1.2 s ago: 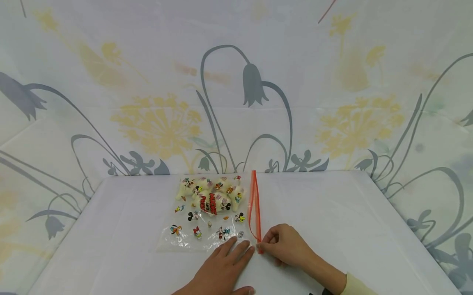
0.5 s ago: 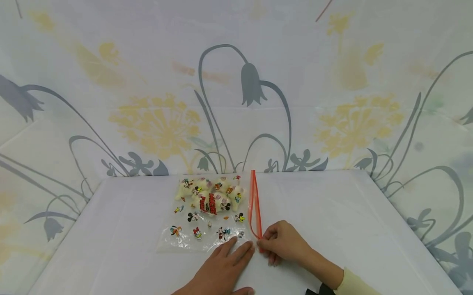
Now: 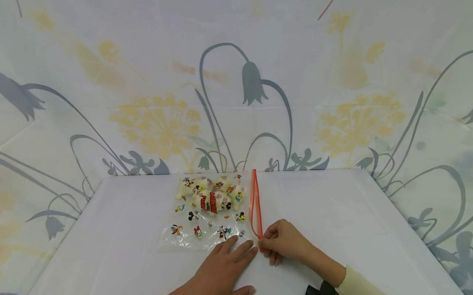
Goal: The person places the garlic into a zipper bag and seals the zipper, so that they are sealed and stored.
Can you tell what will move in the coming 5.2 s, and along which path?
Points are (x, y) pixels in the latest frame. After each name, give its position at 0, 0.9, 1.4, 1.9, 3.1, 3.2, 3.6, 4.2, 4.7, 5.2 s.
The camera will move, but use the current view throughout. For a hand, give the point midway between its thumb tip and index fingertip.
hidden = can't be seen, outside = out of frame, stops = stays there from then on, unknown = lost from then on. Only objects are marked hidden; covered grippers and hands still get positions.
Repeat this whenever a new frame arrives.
left hand: (260, 267) (262, 260) (257, 249) stops
right hand: (261, 244) (262, 242) (261, 244) (262, 248) (261, 222) (261, 219) (258, 205) (258, 188) (258, 174) (258, 174)

